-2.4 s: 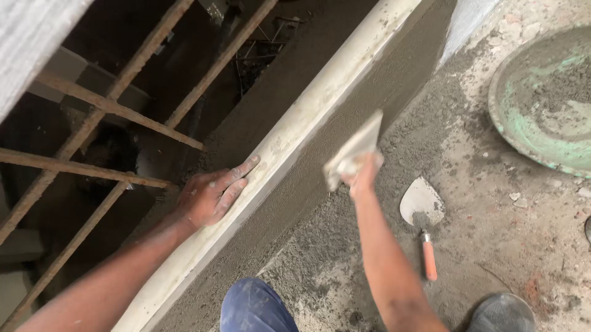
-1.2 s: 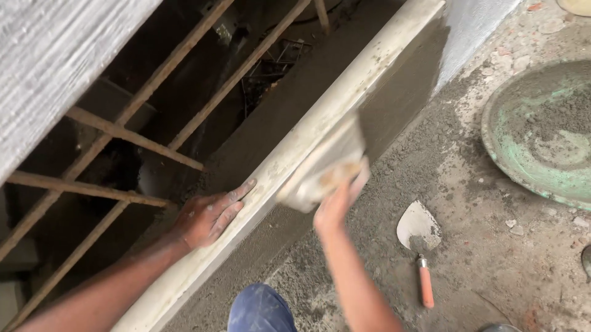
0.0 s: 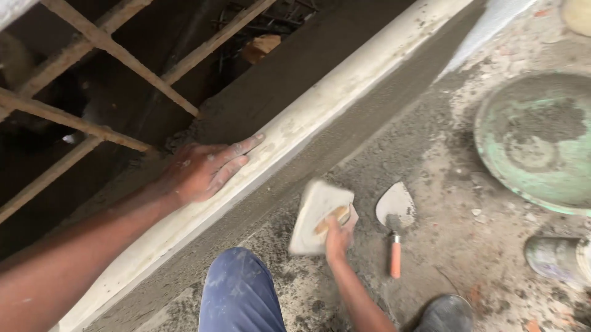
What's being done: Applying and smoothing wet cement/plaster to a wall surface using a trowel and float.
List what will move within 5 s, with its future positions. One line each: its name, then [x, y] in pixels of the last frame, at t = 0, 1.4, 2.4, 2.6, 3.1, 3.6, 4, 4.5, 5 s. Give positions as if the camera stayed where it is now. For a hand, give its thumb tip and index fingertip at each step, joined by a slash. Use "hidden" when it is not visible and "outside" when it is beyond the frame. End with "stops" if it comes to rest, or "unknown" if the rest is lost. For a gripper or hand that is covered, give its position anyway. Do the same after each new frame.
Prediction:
white square plastering float: [321, 219] [334, 266] stops
pointed trowel with orange handle: [395, 224] [397, 162] [430, 157] [437, 135] [331, 212] [295, 248] [327, 239] [361, 216] [347, 220]
left hand: [245, 165]/[259, 137] [241, 180]/[255, 149] [242, 176]/[254, 148] [240, 180]/[254, 150] [246, 174]/[258, 147] [242, 173]/[254, 146] stops
right hand: [330, 216]/[352, 204] [391, 180]/[391, 179] [419, 164]/[416, 168] [425, 144]/[422, 141] [320, 226]/[323, 221] [289, 264]/[291, 256] [311, 260]/[315, 259] [341, 227]/[343, 231] [345, 223]/[344, 230]

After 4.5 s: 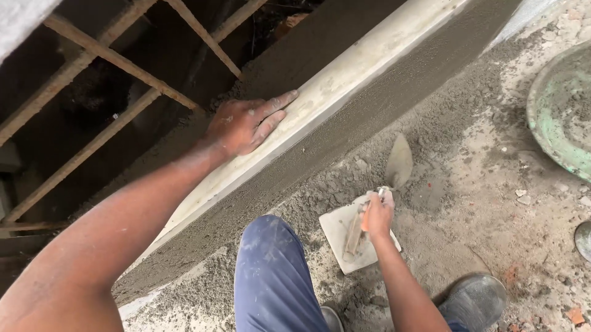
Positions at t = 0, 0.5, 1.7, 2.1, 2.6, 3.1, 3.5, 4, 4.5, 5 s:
pointed trowel with orange handle: [392, 180] [374, 188] [336, 172] [323, 176] [308, 170] [337, 167] [350, 152] [374, 132] [359, 173] [340, 201]
left hand: [285, 117]/[295, 92] [281, 115]/[293, 89] [285, 113]/[298, 87] [284, 109]/[297, 85] [282, 113]/[293, 87] [284, 115]/[295, 90] [282, 116]/[293, 91] [280, 119]/[292, 94] [278, 121]/[290, 96] [277, 122]/[285, 99]
right hand: [369, 193]/[371, 197] [374, 191]/[371, 198] [336, 179]/[335, 188] [321, 188]/[323, 194] [304, 189]/[308, 194] [327, 187]/[335, 190] [334, 175]/[343, 179] [359, 154]/[366, 156] [337, 191]/[341, 189] [331, 215]/[329, 220]

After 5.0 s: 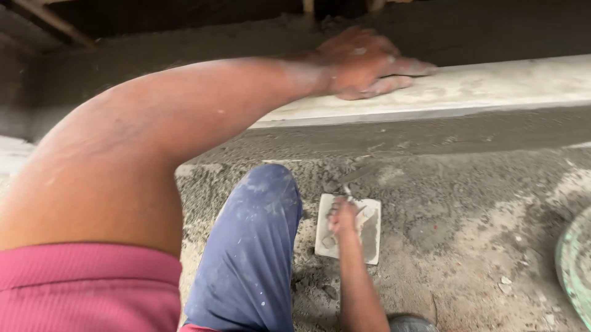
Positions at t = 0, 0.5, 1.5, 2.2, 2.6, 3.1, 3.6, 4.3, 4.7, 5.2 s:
white square plastering float: [348, 229] [348, 229] [348, 229] [348, 229] [348, 229] [359, 229] [416, 195] [398, 140] [335, 143] [427, 143]
pointed trowel with orange handle: [349, 189] [318, 175] [286, 175] [311, 216] [316, 209] stops
left hand: [411, 86]/[434, 67] [408, 91]/[432, 71] [409, 86]/[419, 64] [412, 87]/[412, 65] [417, 92]/[407, 75] [425, 91]/[418, 72] [426, 96]/[420, 76] [424, 80]/[418, 63] stops
right hand: [341, 197]/[337, 200] [298, 187]/[298, 193] [275, 182]/[280, 193] [301, 214]/[305, 216] [340, 215]/[355, 217] [359, 218]/[390, 219] [423, 192]/[427, 187] [432, 151]/[450, 153] [374, 156]/[381, 156] [453, 154]/[461, 155]

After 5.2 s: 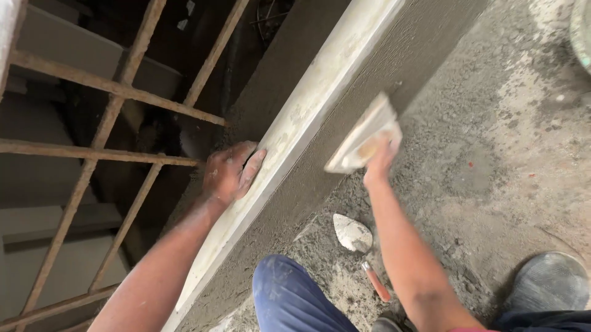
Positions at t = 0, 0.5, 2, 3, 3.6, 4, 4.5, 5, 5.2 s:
white square plastering float: [365, 137] [339, 136] [441, 40] [354, 152] [478, 20] outside [325, 165] [366, 154] [347, 148]
left hand: [263, 154]/[256, 147] [262, 156]/[256, 150] [271, 151]/[265, 146] [267, 146]/[265, 147] [264, 162]/[262, 158] [259, 162]/[257, 163] [271, 149]/[264, 159] [270, 155]/[267, 145] [268, 156]/[269, 158]
right hand: [377, 136]/[392, 123] [361, 136]/[382, 124] [471, 45]/[462, 46] [372, 154]/[374, 154] [503, 23]/[492, 19] outside [330, 165]/[365, 138] [368, 156]/[378, 141] [355, 155]/[359, 135]

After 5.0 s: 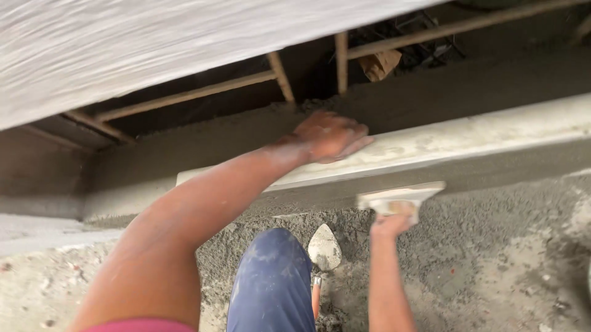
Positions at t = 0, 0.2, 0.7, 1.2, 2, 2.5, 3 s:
white square plastering float: [399, 198] [405, 184] [335, 200] [378, 192] [361, 200] [353, 202] [364, 152]
left hand: [369, 143]/[362, 132] [363, 142]/[351, 142] [342, 139]/[339, 133] [369, 117]/[352, 106] [366, 203]/[355, 207] [377, 197]/[364, 195] [358, 179]/[343, 185]
right hand: [401, 201]/[413, 197] [407, 195]/[417, 183] [332, 204]/[338, 200] [390, 194]/[380, 191] [401, 101]/[402, 91] [368, 114]/[392, 105] [378, 100]/[402, 93]

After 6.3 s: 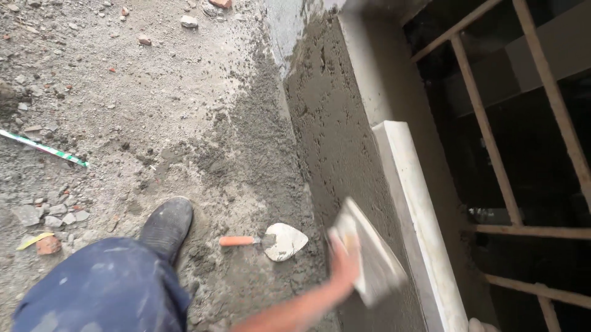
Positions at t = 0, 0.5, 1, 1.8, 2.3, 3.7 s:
white square plastering float: hidden [329, 142] [386, 237] [394, 267] [325, 162] [326, 195]
left hand: [353, 231]/[341, 227] [323, 132]/[307, 130] [373, 217]/[352, 207] [378, 247]/[357, 234] [314, 153]/[302, 147] [316, 192]/[313, 193]

